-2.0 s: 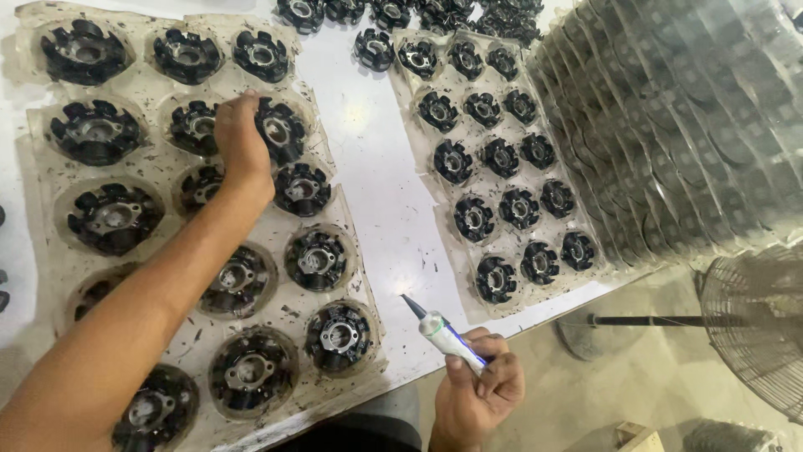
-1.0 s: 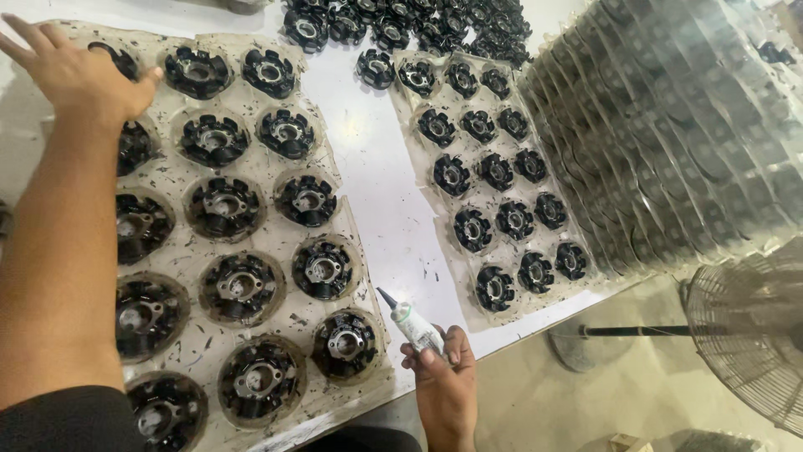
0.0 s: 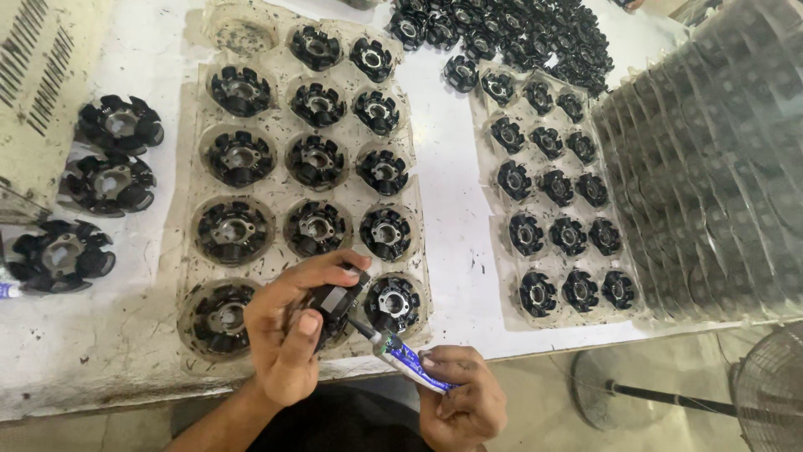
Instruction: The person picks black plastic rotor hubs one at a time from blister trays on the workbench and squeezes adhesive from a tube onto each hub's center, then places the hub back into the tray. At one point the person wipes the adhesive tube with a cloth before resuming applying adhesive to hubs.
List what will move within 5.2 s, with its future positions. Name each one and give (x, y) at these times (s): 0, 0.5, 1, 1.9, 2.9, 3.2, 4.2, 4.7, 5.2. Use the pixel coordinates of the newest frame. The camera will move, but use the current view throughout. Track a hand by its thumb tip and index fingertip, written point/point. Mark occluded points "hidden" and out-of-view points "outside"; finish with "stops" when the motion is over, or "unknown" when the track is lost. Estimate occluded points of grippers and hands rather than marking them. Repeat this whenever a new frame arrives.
adhesive tube: (401, 357) (398, 359) (401, 360) (404, 353) (490, 253) (447, 163) (347, 2) outside (574, 5)
black rotor hub: (331, 308) (332, 306) (333, 302) (326, 299) (270, 120) (252, 31) (245, 27) (316, 15) (498, 27)
black rotor hub: (315, 48) (315, 48) (315, 48) (315, 48) (315, 48) (315, 48) (315, 48) (366, 30) (537, 39)
black rotor hub: (371, 59) (371, 59) (371, 59) (371, 59) (371, 59) (371, 59) (371, 59) (426, 64) (584, 86)
black rotor hub: (376, 110) (376, 110) (376, 110) (376, 110) (376, 110) (376, 110) (376, 110) (418, 114) (561, 136)
clear blister tray of hubs: (314, 176) (314, 176) (314, 176) (314, 176) (314, 176) (314, 176) (312, 169) (339, 153) (482, 146)
left hand: (312, 315)/(341, 277) (322, 302)/(356, 278) (316, 289)/(350, 270) (285, 279)/(324, 260) (237, 76)/(254, 78) outside (294, 377)/(260, 374) (269, 382)/(222, 370) (336, 340)/(310, 316)
right hand: (411, 362)/(450, 404) (416, 364)/(449, 408) (417, 364)/(450, 404) (420, 358)/(451, 399) (497, 279)/(512, 283) (447, 183)/(443, 164) (334, 21)/outside (405, 14)/outside (584, 25)/outside

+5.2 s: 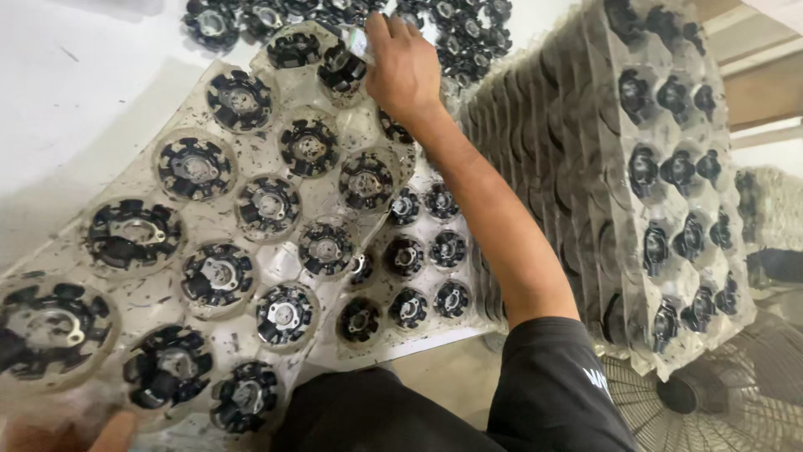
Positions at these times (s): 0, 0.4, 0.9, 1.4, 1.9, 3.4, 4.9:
adhesive tube: (359, 44) (445, 68) (421, 76) (456, 224) (477, 266) (498, 340) (502, 331)
black rotor hub: (294, 50) (384, 86) (352, 101) stops
black rotor hub: (340, 68) (431, 96) (408, 106) (411, 107) (411, 107) (504, 313) (445, 279)
black rotor hub: (394, 126) (471, 130) (460, 121) (450, 113) stops
black rotor hub: (366, 183) (461, 178) (449, 169) stops
clear blister tray of hubs: (266, 208) (388, 215) (397, 218) (385, 217) (410, 215) stops
left hand: (124, 405)/(95, 387) (336, 363)/(317, 354) (395, 364)/(396, 365) (340, 375)/(334, 369) (404, 150)/(400, 136) (494, 324)/(494, 281) (395, 259)/(429, 245)
right hand: (381, 62)/(377, 31) (462, 77)/(461, 59) (434, 70)/(434, 56) (451, 221)/(449, 213) (477, 277)/(478, 255) (511, 347)/(538, 377) (514, 337)/(537, 368)

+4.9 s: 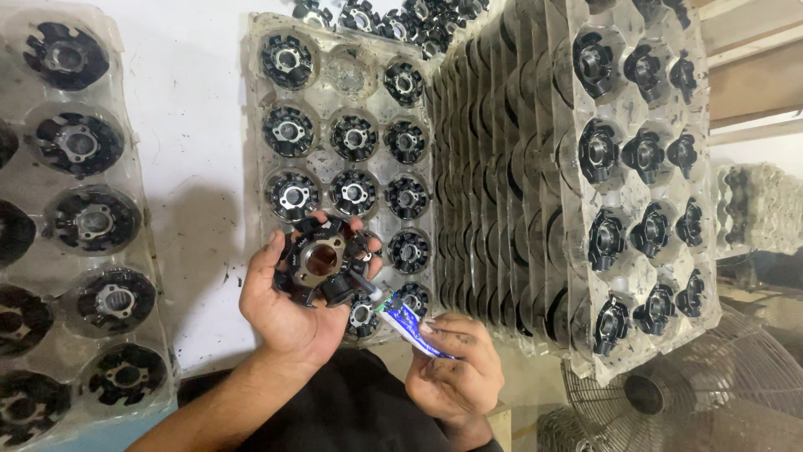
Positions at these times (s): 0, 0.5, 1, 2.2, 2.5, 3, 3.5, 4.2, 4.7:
adhesive tube: (406, 324) (394, 294) (432, 295) (466, 273) (405, 270) (376, 317) (372, 308) (374, 309) (382, 314)
black rotor hub: (322, 260) (319, 235) (351, 66) (354, 73) stops
black rotor hub: (403, 83) (403, 83) (403, 83) (379, 206) (289, 212) (296, 280) (300, 268) (296, 257) (298, 253)
left hand: (273, 234)/(320, 220) (274, 208)/(320, 201) (343, 16)/(343, 26) (398, 231)/(376, 208) (243, 205)/(287, 168) (258, 292)/(315, 237) (283, 262)/(324, 229) (254, 239)/(305, 215) (248, 226)/(297, 211)
right hand: (420, 332)/(439, 368) (413, 306)/(434, 335) (443, 313)/(453, 331) (470, 285)/(485, 297) (409, 298)/(436, 300) (390, 326)/(416, 348) (397, 316)/(410, 347) (393, 319)/(414, 356) (399, 325)/(420, 363)

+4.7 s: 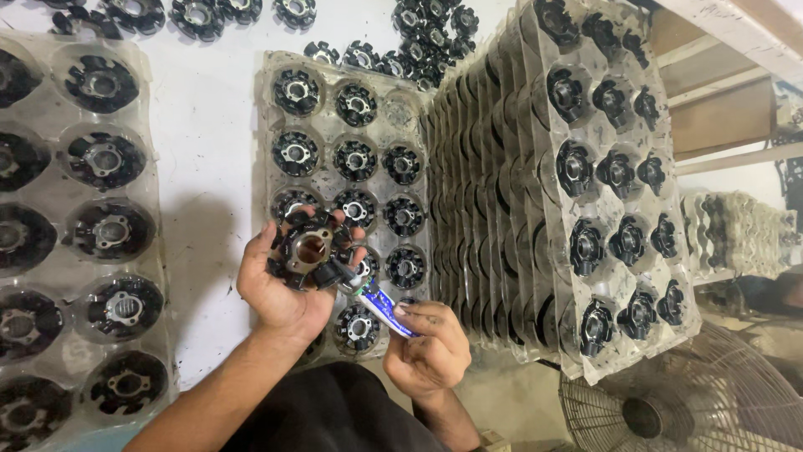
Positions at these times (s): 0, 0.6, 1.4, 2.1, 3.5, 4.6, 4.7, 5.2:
adhesive tube: (383, 308) (384, 303) (442, 298) (480, 287) (432, 275) (200, 270) (200, 271) (113, 366)
black rotor hub: (309, 249) (315, 245) (401, 134) (431, 217) (401, 113) stops
clear blister tray of hubs: (38, 239) (38, 239) (38, 239) (38, 239) (38, 239) outside outside outside
left hand: (265, 223)/(308, 212) (273, 217)/(317, 212) (385, 109)/(409, 116) (418, 180)/(450, 189) (299, 161)/(305, 143) outside outside outside
right hand: (398, 319)/(418, 352) (398, 312)/(421, 345) (445, 309)/(454, 332) (487, 295)/(494, 326) (432, 288)/(447, 312) (205, 282)/(205, 288) (205, 284)/(205, 289) (121, 381)/(135, 386)

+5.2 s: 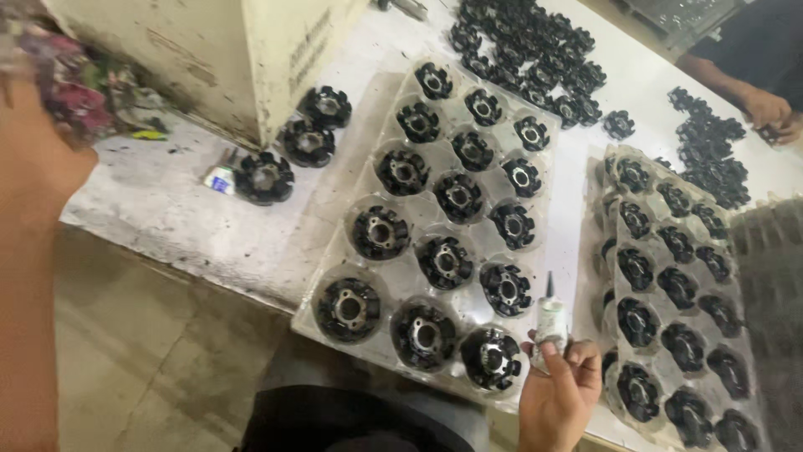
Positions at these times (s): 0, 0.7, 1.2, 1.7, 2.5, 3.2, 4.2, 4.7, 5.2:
adhesive tube: (550, 329) (256, 257) (249, 280) (241, 321) (277, 338) (277, 343) (290, 340) (286, 360) (291, 346)
floral cloth rag: (73, 88) (190, 220) (187, 260) (195, 296) (183, 325) (210, 310) (229, 305) (228, 312) (235, 309)
left hand: (88, 137)/(28, 53) (146, 230)/(142, 240) (171, 285)/(161, 245) (199, 301)/(203, 272) (200, 335)/(189, 311) (206, 294)/(219, 273) (223, 295)/(236, 271) (225, 303)/(241, 286) (227, 298)/(239, 279)
right hand: (551, 348)/(572, 356) (269, 275)/(288, 271) (266, 295)/(268, 275) (248, 340)/(257, 301) (302, 353)/(290, 339) (302, 382)/(297, 380) (288, 381)/(288, 378) (310, 378)/(302, 394) (302, 384)/(296, 387)

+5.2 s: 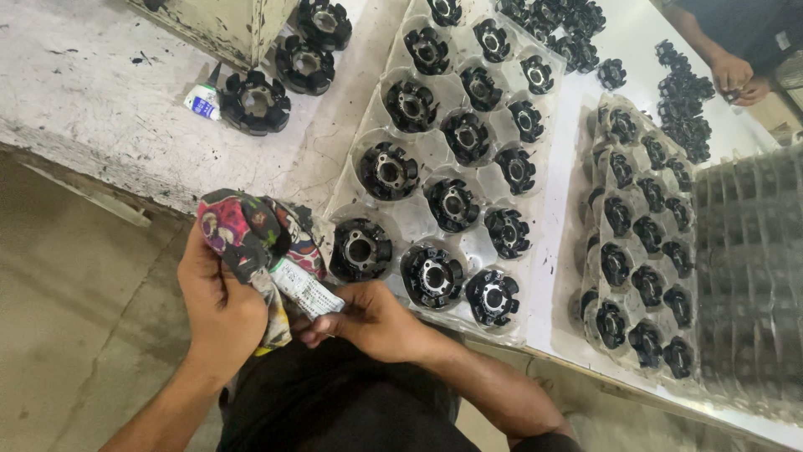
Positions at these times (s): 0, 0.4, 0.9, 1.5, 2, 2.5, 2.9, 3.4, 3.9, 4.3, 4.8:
adhesive tube: (305, 289) (308, 293) (308, 298) (321, 294) (318, 304) (321, 316) (302, 311) (308, 311) (317, 303) (319, 307) (318, 351)
floral cloth rag: (257, 249) (259, 251) (258, 250) (273, 253) (267, 250) (275, 249) (256, 240) (262, 245) (284, 251) (286, 248) (292, 281)
left hand: (240, 237)/(252, 217) (244, 240)/(254, 218) (247, 245)/(258, 220) (258, 247)/(271, 222) (248, 238)/(262, 218) (253, 242)/(264, 231) (228, 236)/(245, 215) (247, 236)/(262, 225) (262, 241)/(284, 228) (262, 237)/(286, 220) (276, 260)/(300, 247)
right hand: (320, 326)/(313, 329) (330, 327)/(316, 332) (340, 310)/(319, 338) (325, 326)/(321, 331) (351, 350)/(343, 311) (361, 383)/(358, 366) (337, 369)/(343, 364) (328, 380)/(338, 358) (330, 329)/(361, 315) (351, 334)/(355, 343) (329, 434)/(313, 412)

